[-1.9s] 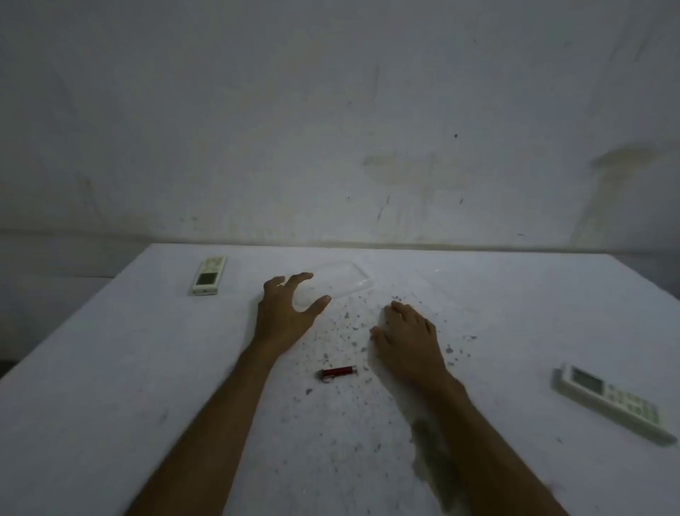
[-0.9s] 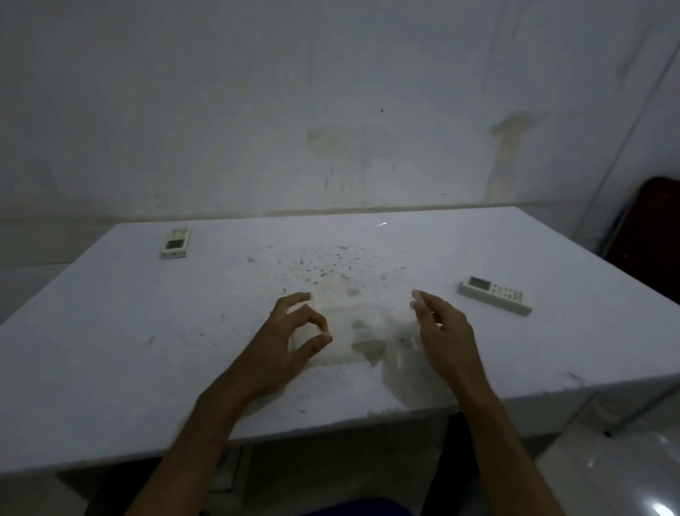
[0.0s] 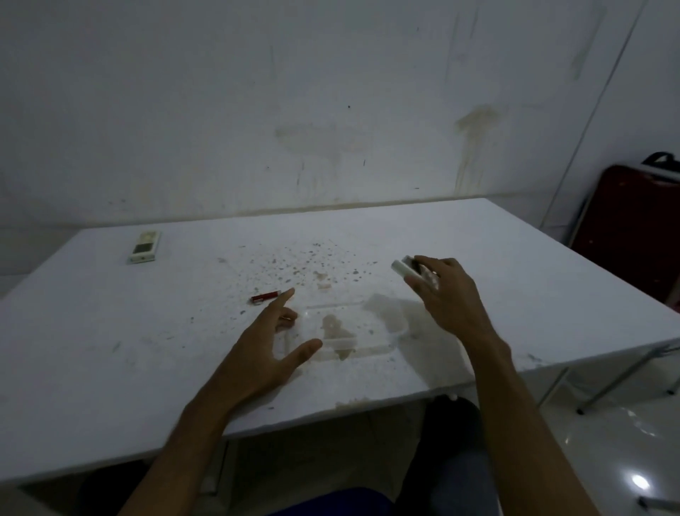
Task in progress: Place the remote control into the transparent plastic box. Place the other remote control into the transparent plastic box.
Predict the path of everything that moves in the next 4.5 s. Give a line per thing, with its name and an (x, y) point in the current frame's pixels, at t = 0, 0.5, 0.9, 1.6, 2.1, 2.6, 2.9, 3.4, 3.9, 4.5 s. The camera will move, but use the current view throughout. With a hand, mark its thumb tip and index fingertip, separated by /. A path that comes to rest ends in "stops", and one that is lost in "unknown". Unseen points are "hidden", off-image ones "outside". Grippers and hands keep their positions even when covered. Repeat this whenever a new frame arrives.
transparent plastic box: (345, 326) (345, 326) (345, 326) (332, 332) (335, 329) (341, 336) stops
white remote control: (416, 275) (348, 283) (334, 293) (330, 333) stops
cream remote control: (146, 246) (146, 246) (146, 246) (146, 246) (146, 246) (146, 246) (146, 246) (149, 240) (211, 244) (309, 279)
left hand: (318, 345)/(294, 289) (331, 304)/(332, 288) (303, 274)/(316, 278) (329, 350)/(301, 288) (331, 351)/(303, 288) (263, 260)/(259, 260) (195, 244)/(166, 232) (162, 248)/(139, 247) (206, 253)/(194, 240) (286, 247)/(295, 249)
right hand: (410, 276)/(415, 259) (341, 265)/(371, 236) (338, 309)/(330, 274) (337, 331)/(328, 317) (349, 317)/(347, 315) (304, 278)/(304, 273) (233, 265)/(243, 262) (217, 271)/(230, 252) (246, 221)/(252, 238) (322, 248)/(311, 233)

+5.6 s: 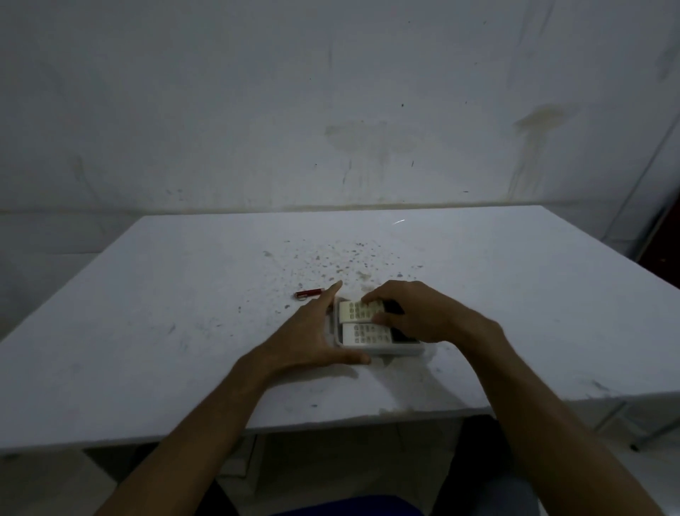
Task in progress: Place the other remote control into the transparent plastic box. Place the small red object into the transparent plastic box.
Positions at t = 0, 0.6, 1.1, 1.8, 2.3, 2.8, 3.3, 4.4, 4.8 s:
small red object: (309, 293) (309, 293) (309, 293) (308, 291) (347, 268) (382, 261) (385, 281) (424, 327) (421, 326)
left hand: (366, 357)/(342, 281) (369, 351)/(343, 285) (368, 352)/(340, 285) (324, 291)/(318, 289) (348, 257)/(355, 264) (372, 243)/(384, 254) (379, 262)/(385, 256) (378, 344)/(363, 299) (377, 344)/(364, 303)
right hand: (374, 314)/(363, 298) (415, 321)/(417, 297) (409, 317)/(404, 308) (435, 255)/(399, 281) (395, 263)/(392, 252) (402, 263)/(402, 260) (391, 269)/(385, 264) (415, 314)/(416, 312) (412, 308)/(412, 304)

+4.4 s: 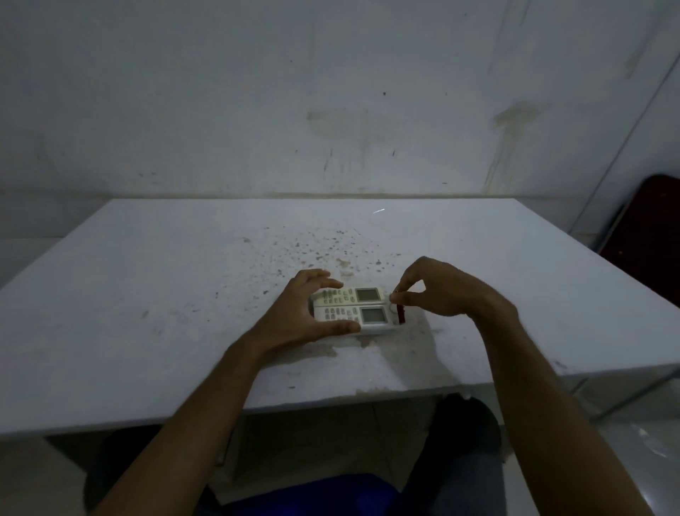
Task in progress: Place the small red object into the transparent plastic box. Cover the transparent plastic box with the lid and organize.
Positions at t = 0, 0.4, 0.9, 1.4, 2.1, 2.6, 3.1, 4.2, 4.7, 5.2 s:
transparent plastic box: (358, 310) (359, 309) (359, 308) (361, 307) (370, 282) (360, 254) (357, 260) stops
small red object: (401, 312) (398, 311) (396, 313) (398, 312) (390, 270) stops
transparent plastic lid: (386, 217) (386, 217) (386, 217) (386, 217) (386, 217) (389, 220) (362, 204) (353, 251) (357, 259) (360, 261)
left hand: (355, 327)/(341, 284) (355, 327)/(342, 288) (354, 326)/(343, 290) (354, 323)/(341, 289) (363, 294)/(350, 271) (352, 271)/(342, 250) (322, 233)/(305, 216) (312, 237)/(306, 232) (314, 242)/(308, 237) (318, 247)/(313, 241)
right hand: (392, 298)/(393, 297) (390, 293)/(390, 290) (387, 297)/(383, 292) (396, 297)/(389, 291) (408, 256)/(401, 258) (397, 234)/(401, 234) (405, 195)/(398, 202) (393, 244)/(396, 244) (400, 250)/(397, 254) (401, 262)/(400, 258)

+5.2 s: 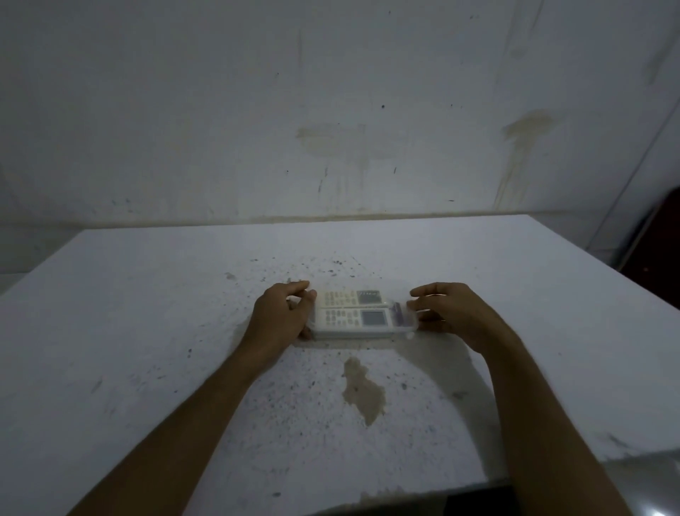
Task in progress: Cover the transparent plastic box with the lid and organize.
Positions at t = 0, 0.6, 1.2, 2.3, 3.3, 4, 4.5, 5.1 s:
transparent plastic box: (361, 320) (361, 320) (361, 320) (371, 307) (379, 302) (382, 305) (383, 307) (376, 307)
transparent plastic lid: (361, 305) (358, 299) (365, 297) (372, 295) (380, 295) (384, 296) (384, 295) (374, 296)
left hand: (311, 289)/(305, 279) (306, 289)/(306, 282) (318, 298)/(312, 282) (368, 297)/(342, 266) (397, 312)/(375, 267) (404, 316)/(381, 269) (406, 317)/(379, 269) (390, 320)/(378, 269)
right hand: (409, 304)/(407, 297) (409, 288)/(408, 286) (416, 284)/(413, 280) (414, 291)/(411, 285) (405, 282)/(410, 293) (418, 297)/(408, 299) (419, 303)/(418, 287) (410, 290)/(409, 277)

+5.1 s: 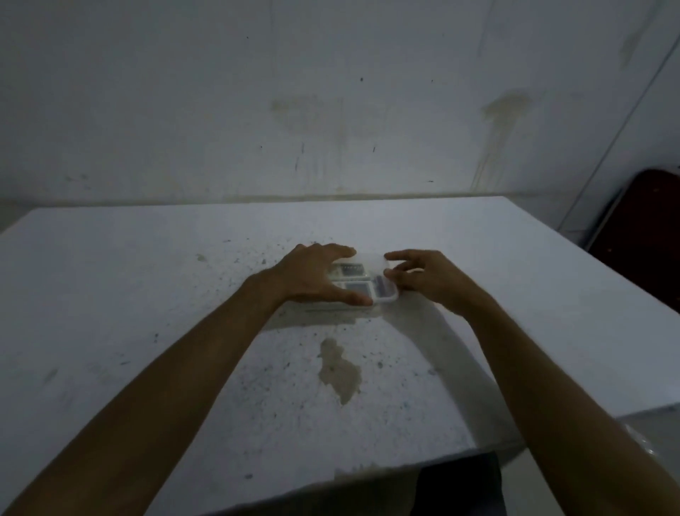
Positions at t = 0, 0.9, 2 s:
transparent plastic box: (351, 287) (335, 289) (266, 215)
transparent plastic lid: (351, 277) (335, 278) (266, 205)
left hand: (367, 300)/(355, 250) (342, 298)/(328, 248) (259, 227)/(231, 200)
right hand: (387, 271)/(386, 258) (353, 273)/(355, 251) (323, 245)/(338, 234)

